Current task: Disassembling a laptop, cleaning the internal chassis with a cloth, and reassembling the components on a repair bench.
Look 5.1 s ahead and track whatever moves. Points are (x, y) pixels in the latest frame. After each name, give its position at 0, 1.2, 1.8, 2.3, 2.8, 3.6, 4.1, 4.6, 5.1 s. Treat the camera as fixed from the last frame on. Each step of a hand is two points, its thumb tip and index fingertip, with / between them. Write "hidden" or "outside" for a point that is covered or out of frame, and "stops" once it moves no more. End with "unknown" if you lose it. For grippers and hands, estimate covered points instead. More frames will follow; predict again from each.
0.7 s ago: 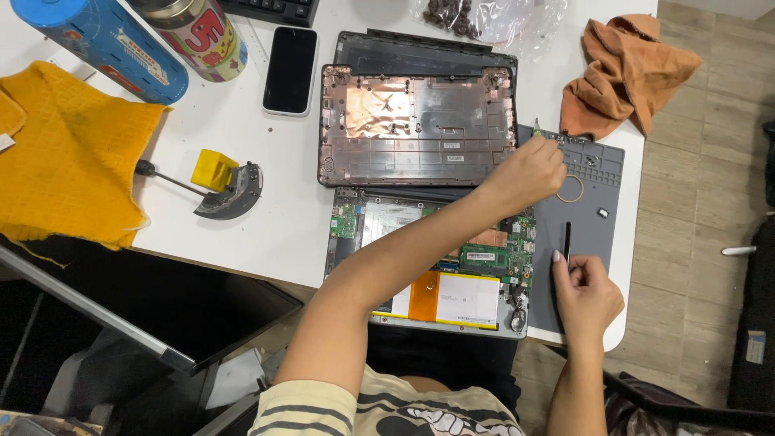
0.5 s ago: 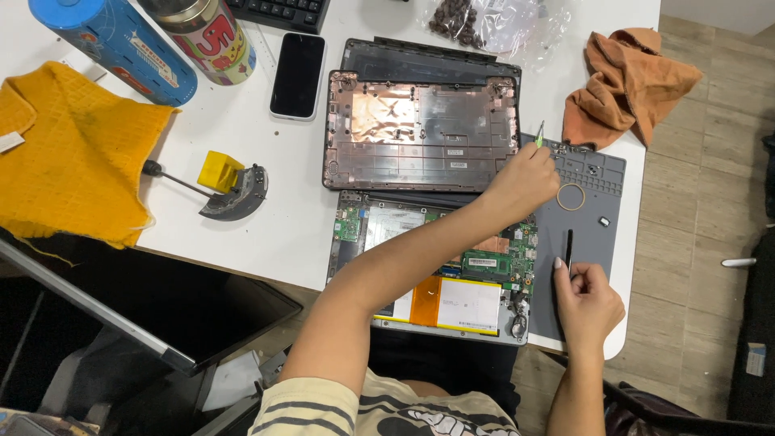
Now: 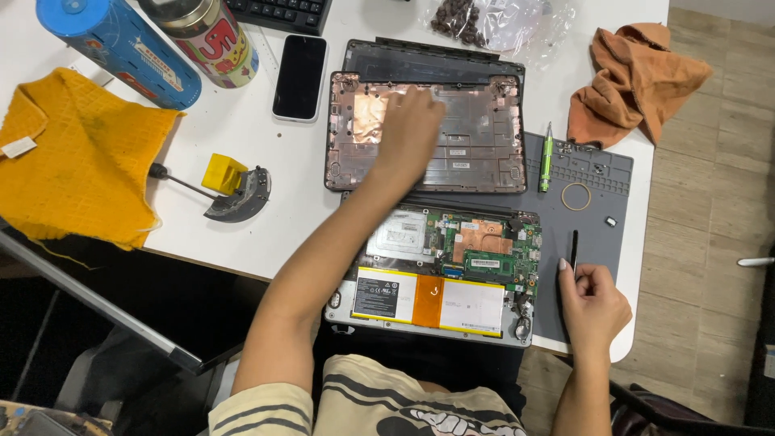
laptop bottom cover with copper foil: (426, 134) (426, 134) (426, 134) (429, 135) (425, 125) (395, 179) (433, 193) (511, 267) (518, 299)
orange cleaning cloth: (634, 84) (634, 84) (634, 84) (634, 84) (634, 84) (626, 76) (629, 140) (633, 221) (639, 328)
black tweezers: (573, 264) (571, 265) (571, 267) (566, 267) (567, 271) (564, 239) stops
left hand: (433, 126)/(440, 118) (280, 162)/(283, 140) (318, 151)/(316, 153) (342, 134)/(332, 154) (350, 124)/(357, 134) (297, 221)/(304, 194) (345, 237)/(354, 219) (433, 282)/(443, 264) (455, 306)/(465, 292)
right hand: (566, 265)/(576, 280) (566, 266)/(575, 282) (564, 268)/(575, 281) (561, 270)/(572, 280) (567, 262)/(581, 264) (643, 84)/(646, 94) unknown

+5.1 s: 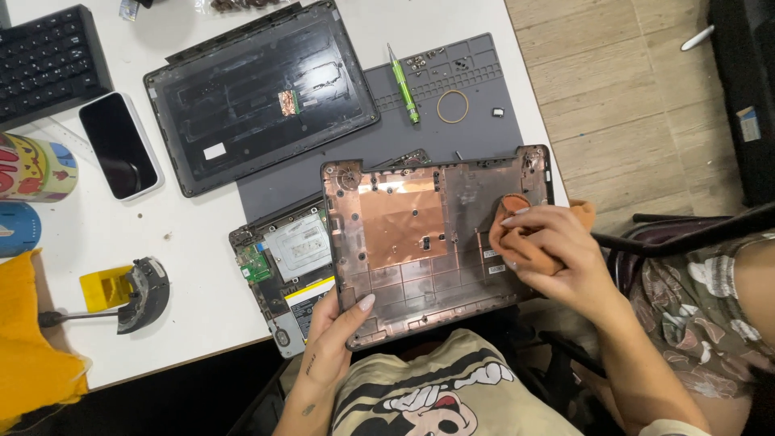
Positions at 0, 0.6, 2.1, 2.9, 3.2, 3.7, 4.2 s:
laptop bottom cover with copper foil: (440, 247) (447, 243) (447, 239) (450, 241) (449, 239) (451, 241) (458, 236)
orange cleaning cloth: (533, 236) (527, 265) (456, 273) (457, 286) (465, 277) (467, 274) (477, 266)
left hand: (370, 299)/(380, 274) (367, 300)/(357, 251) (365, 301)/(353, 245) (353, 288)/(350, 241) (345, 283)/(344, 240) (332, 276)/(343, 241) (331, 258)/(348, 237)
right hand: (516, 262)/(524, 253) (534, 270)/(521, 254) (371, 264)/(347, 253) (374, 281)/(349, 267) (399, 284)/(378, 281) (377, 295)/(356, 286) (409, 295)/(385, 290)

